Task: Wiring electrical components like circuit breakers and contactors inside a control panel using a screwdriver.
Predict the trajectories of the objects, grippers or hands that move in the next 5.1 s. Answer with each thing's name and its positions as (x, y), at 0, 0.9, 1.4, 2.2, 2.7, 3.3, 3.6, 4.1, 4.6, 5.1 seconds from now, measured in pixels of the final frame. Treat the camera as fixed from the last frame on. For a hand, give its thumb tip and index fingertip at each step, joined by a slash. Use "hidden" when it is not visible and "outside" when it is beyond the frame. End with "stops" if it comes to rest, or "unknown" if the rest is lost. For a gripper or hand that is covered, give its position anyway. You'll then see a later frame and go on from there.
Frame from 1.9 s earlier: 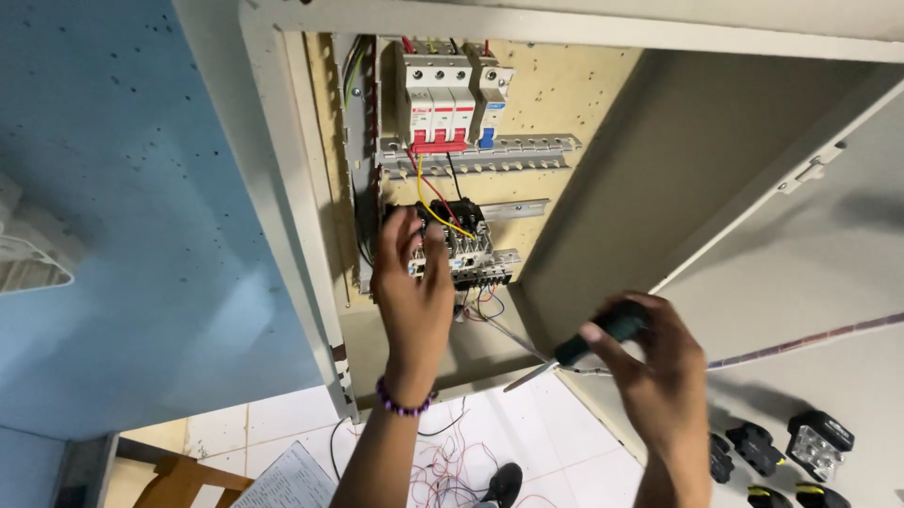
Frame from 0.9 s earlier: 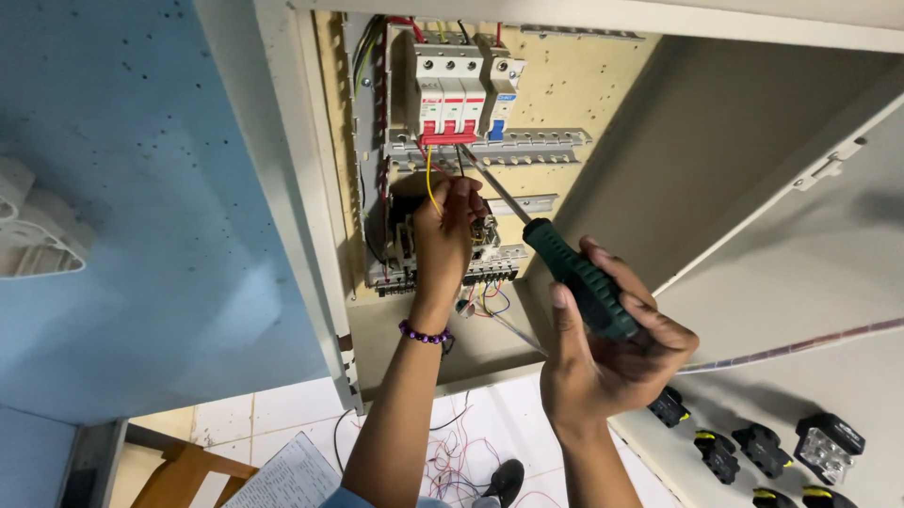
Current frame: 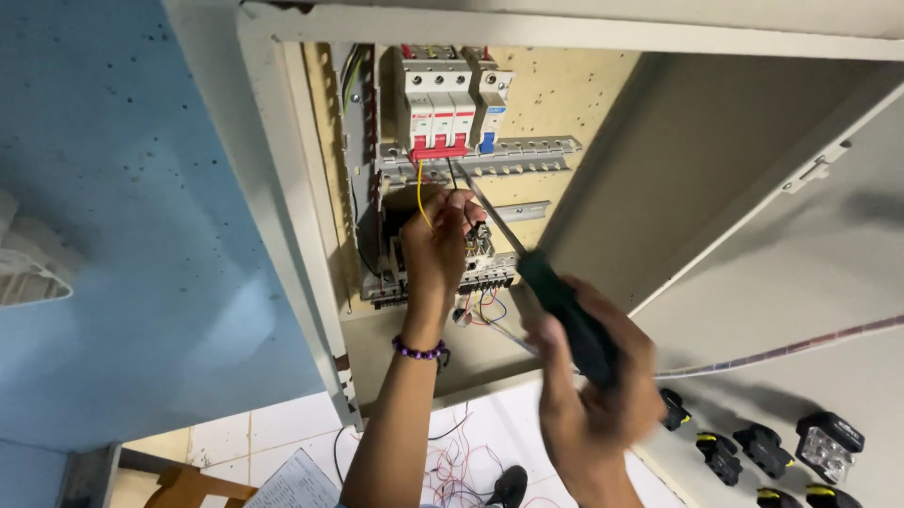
green-handled screwdriver: (537, 270) (544, 341) (527, 349) (534, 342) (529, 346) (529, 344) (530, 339) (536, 334) (537, 338) (546, 336)
left hand: (459, 198)/(474, 199) (465, 215)/(471, 207) (463, 219)/(470, 208) (472, 216)/(477, 208) (471, 210)/(479, 208) (471, 210)/(478, 207) (472, 210)/(480, 208) (469, 210)/(476, 205) stops
right hand: (548, 321)/(592, 314) (562, 379)/(577, 372) (531, 393)/(555, 374) (548, 397)/(552, 351) (528, 364)/(526, 380) (537, 358)/(523, 348) (528, 355)/(527, 360) (538, 376)/(540, 347) (539, 383)/(536, 369) (546, 377)/(559, 357)

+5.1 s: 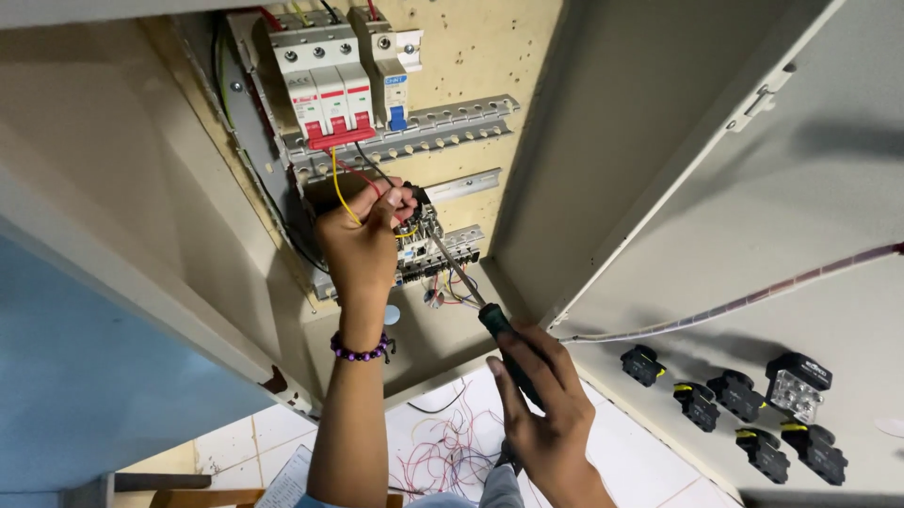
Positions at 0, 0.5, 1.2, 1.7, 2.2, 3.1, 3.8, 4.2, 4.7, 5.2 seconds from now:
green-handled screwdriver: (493, 319) (504, 329) (487, 324) (481, 329) (478, 328) (456, 333) (483, 334) (475, 331) (459, 338) (461, 335)
right hand: (497, 362)/(508, 339) (511, 381)/(521, 381) (496, 366)/(508, 363) (487, 370)/(511, 346) (489, 365)/(501, 343) (443, 377)/(470, 322) (496, 394)/(489, 384) (483, 382)/(488, 375) (477, 370)/(475, 380) (459, 365)/(465, 327)

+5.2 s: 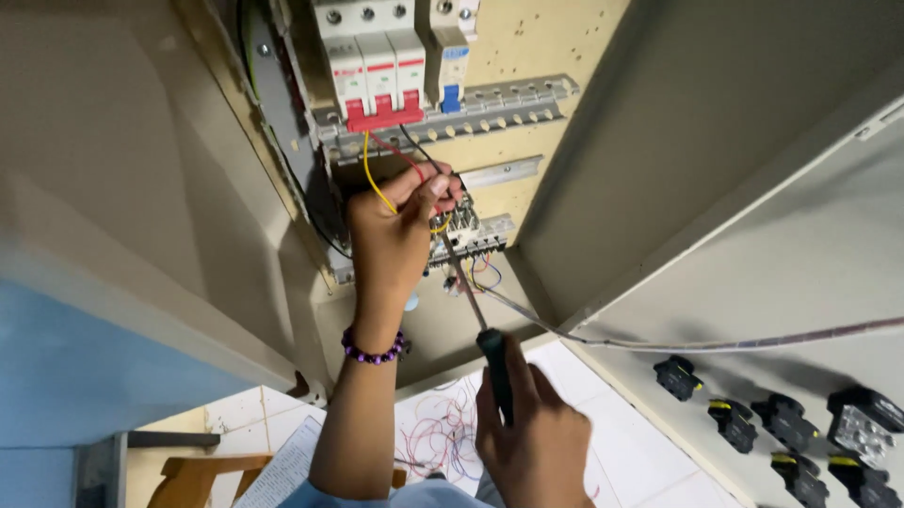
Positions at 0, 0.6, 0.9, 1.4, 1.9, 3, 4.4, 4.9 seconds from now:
green-handled screwdriver: (492, 343) (489, 340) (491, 342) (535, 433) (531, 424) (504, 407) (459, 356) (458, 355)
short red wire: (398, 154) (398, 154) (398, 154) (381, 170) (386, 181) (367, 202) (378, 193) (374, 191)
left hand: (439, 175)/(452, 172) (439, 167)/(454, 174) (431, 165)/(452, 167) (404, 219)/(402, 198) (330, 198)/(371, 168) (378, 273)/(381, 258) (359, 241)/(346, 230) (360, 244)/(345, 236)
right hand: (488, 375)/(497, 334) (489, 395)/(486, 392) (490, 400)/(492, 395) (587, 378)/(623, 367) (589, 369)/(600, 359) (530, 380)/(541, 357) (478, 413)/(500, 401) (479, 408)/(497, 394)

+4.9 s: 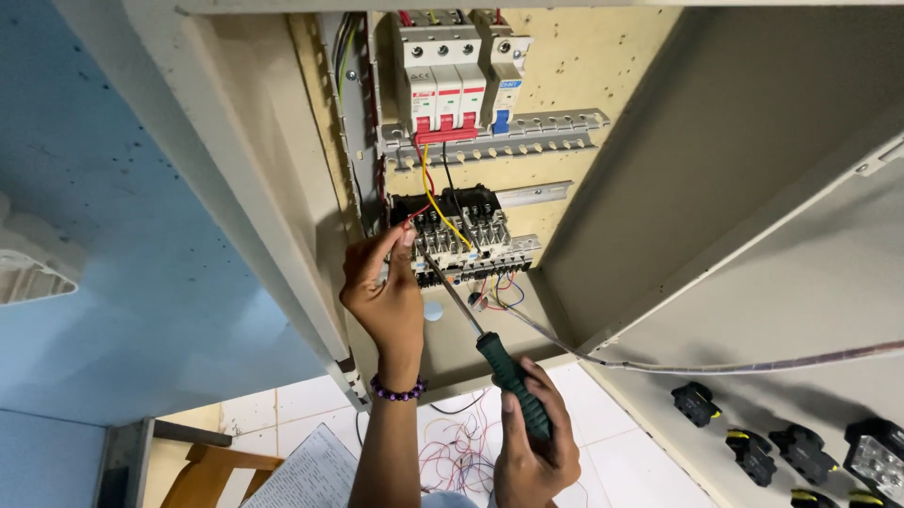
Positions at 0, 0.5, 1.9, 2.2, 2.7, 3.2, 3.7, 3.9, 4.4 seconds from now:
green-handled screwdriver: (490, 346) (473, 354) (482, 346) (474, 352) (471, 354) (475, 350) stops
left hand: (412, 238)/(401, 228) (419, 242)/(410, 230) (415, 241)/(412, 228) (414, 240)/(413, 228) (416, 240)/(416, 228) (414, 241)/(414, 228) (408, 245)/(422, 230) stops
right hand: (507, 395)/(524, 384) (482, 423)/(497, 394) (485, 424)/(511, 396) (481, 429)/(487, 394) (481, 440)/(475, 413) (478, 434)/(500, 401) (479, 413)/(493, 398) (494, 422)/(497, 409) (486, 415)/(497, 398)

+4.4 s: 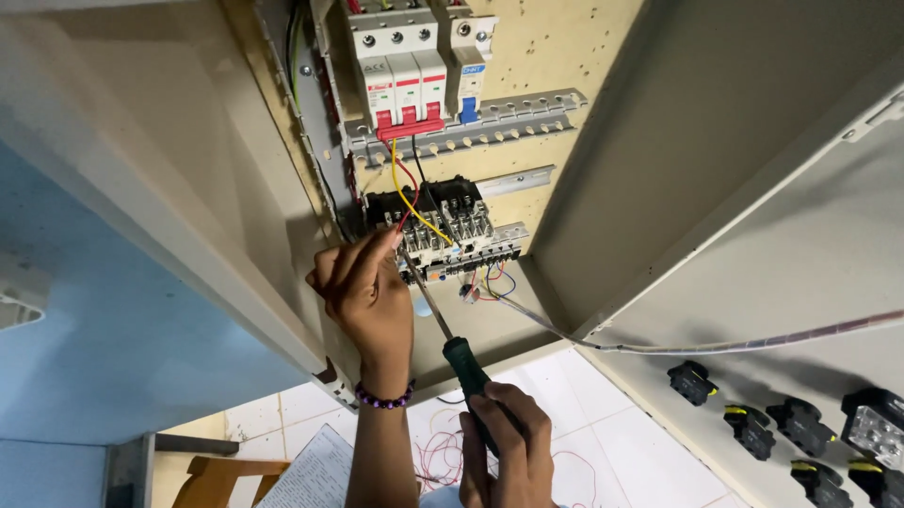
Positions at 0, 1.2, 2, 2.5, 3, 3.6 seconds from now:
green-handled screwdriver: (458, 351) (442, 358) (451, 357) (454, 360) (442, 367) (454, 361)
short red wire: (417, 188) (395, 219) stops
left hand: (382, 243)/(392, 227) (420, 353)/(457, 347) (443, 359)/(447, 362) (441, 362)/(462, 349) (420, 347)/(453, 339) (368, 286)/(443, 273)
right hand: (470, 415)/(479, 398) (472, 379)/(444, 395) (445, 423)/(475, 386) (452, 411)/(465, 407) (444, 395)/(441, 412) (469, 368)/(441, 391)

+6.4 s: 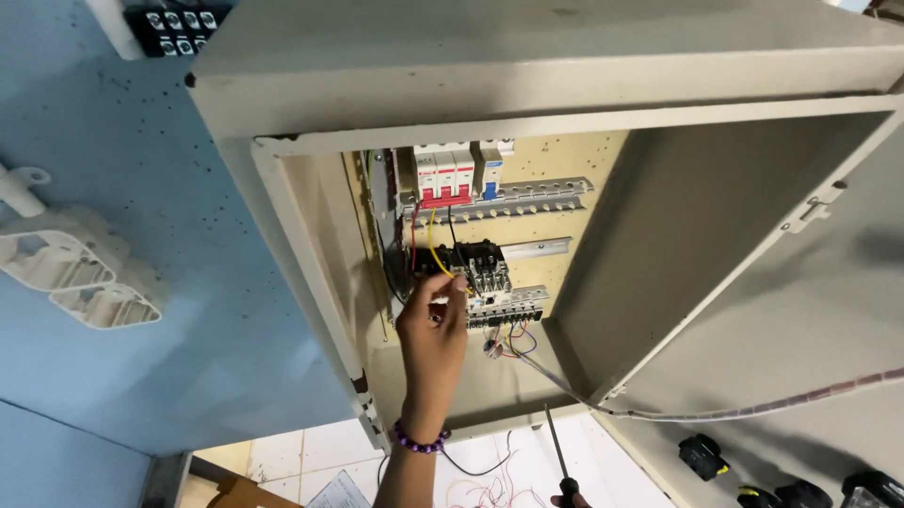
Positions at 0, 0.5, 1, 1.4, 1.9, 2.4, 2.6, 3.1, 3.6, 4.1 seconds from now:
green-handled screwdriver: hidden hidden (527, 479) (490, 412) (479, 389) (470, 386) (463, 389) (462, 386) (480, 373) (480, 376)
short yellow wire: (432, 248) (439, 258) (412, 242) stops
left hand: (462, 282)/(457, 274) (454, 317)/(454, 310) (431, 281)/(440, 272) (430, 279)/(440, 267) (433, 279)/(441, 272) (436, 284)/(440, 273) stops

